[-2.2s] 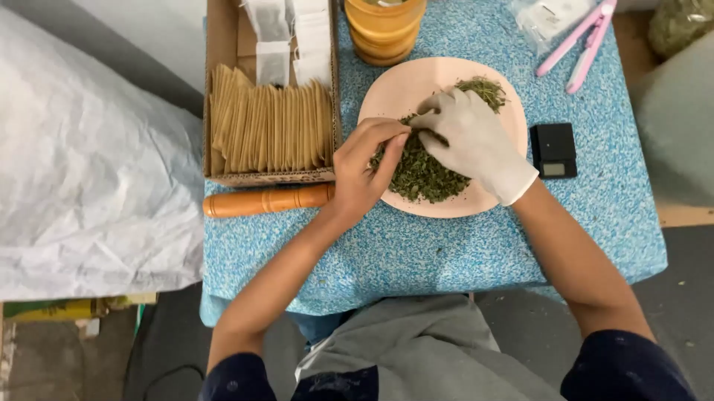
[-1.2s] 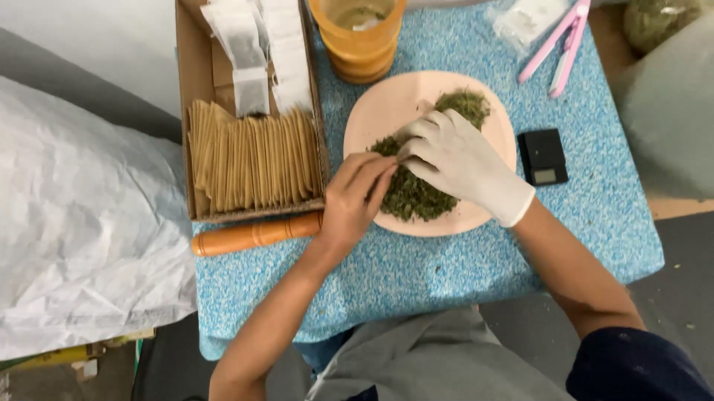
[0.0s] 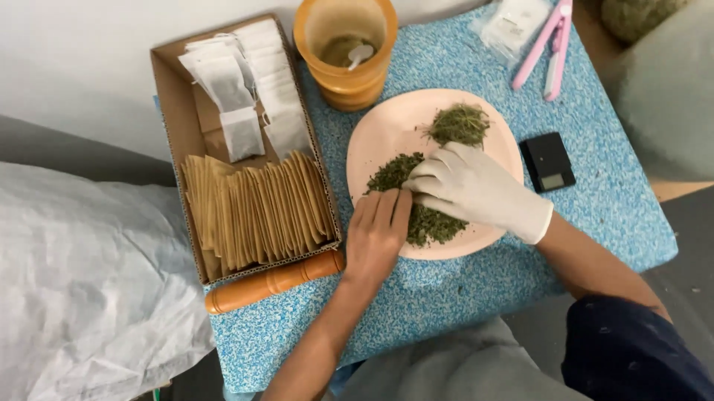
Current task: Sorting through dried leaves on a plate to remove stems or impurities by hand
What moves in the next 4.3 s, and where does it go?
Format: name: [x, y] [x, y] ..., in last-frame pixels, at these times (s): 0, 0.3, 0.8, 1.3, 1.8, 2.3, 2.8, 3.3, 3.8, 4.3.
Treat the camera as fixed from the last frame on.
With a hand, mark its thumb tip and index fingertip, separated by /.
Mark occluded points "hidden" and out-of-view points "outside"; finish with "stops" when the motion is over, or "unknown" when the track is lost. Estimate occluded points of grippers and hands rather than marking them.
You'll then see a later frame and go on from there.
thin dried stem: [405, 189] [418, 195] [467, 125] hidden hidden hidden hidden hidden hidden hidden
left hand: [398, 197]/[407, 193] [411, 198]/[415, 198] [432, 193]/[435, 197] [498, 303]/[496, 304] [484, 296]/[482, 298] [483, 294]/[479, 289] [480, 287]/[473, 289] [487, 289]/[482, 280] [485, 285]/[482, 278] [481, 284]/[478, 276]
right hand: [412, 200]/[418, 187] [424, 205]/[421, 205] [483, 132]/[475, 124] [482, 108]/[469, 100] [478, 117]/[471, 106] [472, 115]/[469, 106] [465, 114]/[452, 102] [450, 108]/[446, 108] [471, 109]/[459, 94] [472, 112]/[459, 96]

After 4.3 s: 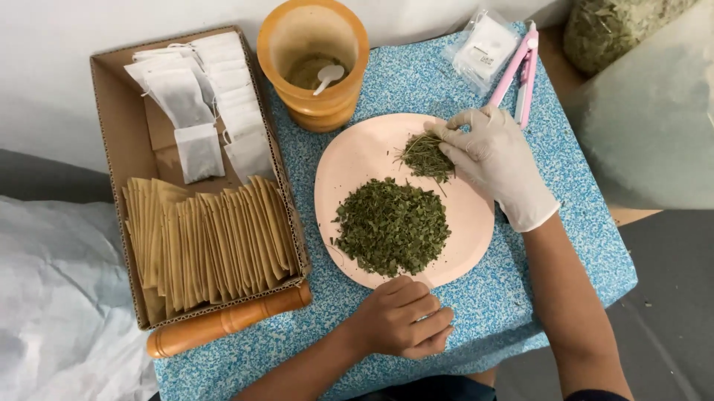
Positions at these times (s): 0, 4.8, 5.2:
left hand: [450, 323]/[447, 314] [454, 333]/[428, 332] [451, 348]/[430, 331]

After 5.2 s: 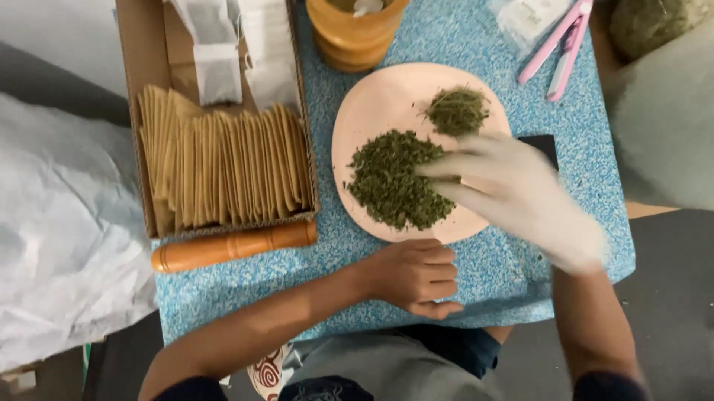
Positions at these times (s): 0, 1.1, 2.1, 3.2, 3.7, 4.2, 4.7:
left hand: [460, 307]/[440, 289] [451, 270]/[425, 268] [422, 202]/[418, 190] [379, 173]/[396, 174] [387, 180]/[398, 170] [394, 177]/[397, 169] [392, 174]/[394, 175]
right hand: [437, 185]/[421, 176] [386, 154]/[382, 154] [462, 126]/[454, 111] [415, 168]/[409, 149] [406, 187]/[409, 176] [415, 173]/[414, 168] [403, 173]/[405, 166]

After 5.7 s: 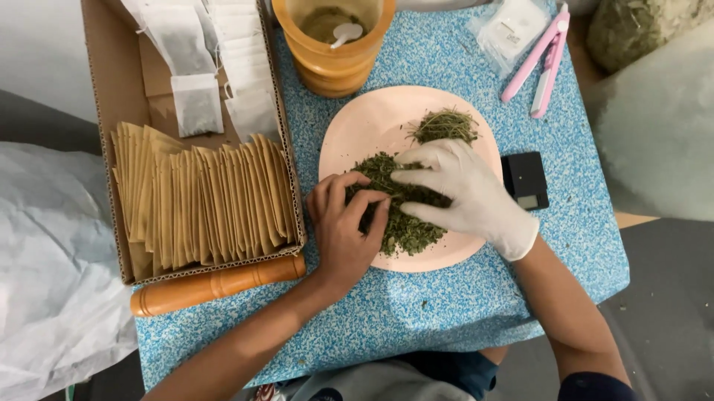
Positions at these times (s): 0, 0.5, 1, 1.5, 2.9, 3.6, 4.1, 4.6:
thin dried stem: hidden hidden [391, 194] [445, 133] hidden hidden hidden hidden
left hand: [384, 197]/[382, 202] [376, 195]/[378, 203] [383, 196]/[380, 203] [387, 197]/[384, 203] [413, 281]/[418, 248] [392, 243]/[399, 216] [388, 240]/[398, 215] [390, 237]/[397, 211]
right hand: [398, 201]/[396, 180] [404, 187]/[403, 185] [398, 189]/[400, 186] [447, 138]/[455, 134] [393, 190]/[393, 181] [401, 202]/[399, 200] stops

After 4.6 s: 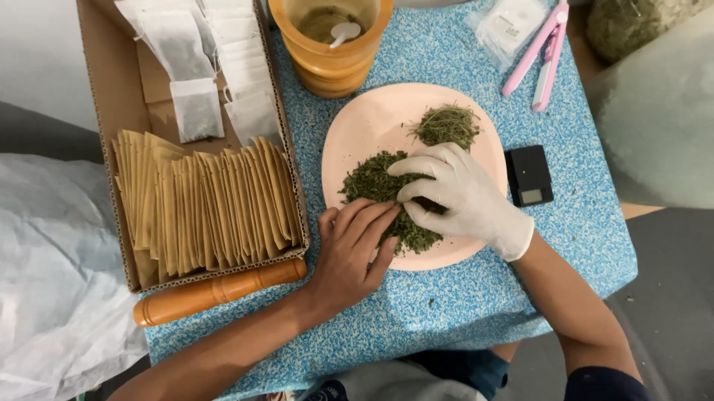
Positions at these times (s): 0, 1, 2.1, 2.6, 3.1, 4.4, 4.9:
left hand: [396, 238]/[401, 211] [403, 243]/[402, 227] [400, 239]/[396, 202] [388, 217]/[390, 201] [385, 214]/[384, 213] [368, 210]/[371, 219] [377, 212]/[377, 213]
right hand: [406, 200]/[401, 198] [455, 124]/[461, 116] [392, 176]/[392, 170] [393, 200]/[393, 197] [389, 211]/[388, 204] [399, 205]/[403, 201] [394, 200]/[399, 198]

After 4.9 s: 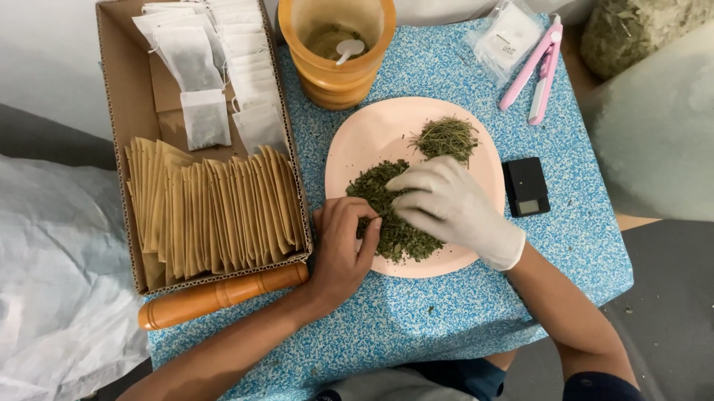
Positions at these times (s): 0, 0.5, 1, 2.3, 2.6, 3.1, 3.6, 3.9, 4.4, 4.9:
left hand: [378, 219]/[378, 220] [397, 231]/[403, 213] [394, 232]/[393, 215] [392, 233]/[399, 217] [389, 230]/[395, 213] [389, 230]/[394, 213] [390, 230]/[397, 212] [397, 244]/[407, 233] [423, 284]/[414, 264] [416, 268]/[410, 259]
right hand: [395, 208]/[400, 206] [464, 131]/[471, 125] [397, 194]/[396, 185] [398, 203]/[402, 202] [398, 201]/[401, 199] [395, 205]/[396, 198] [435, 152]/[446, 165] [467, 127]/[471, 123] [390, 180]/[386, 173] [385, 186]/[386, 181]

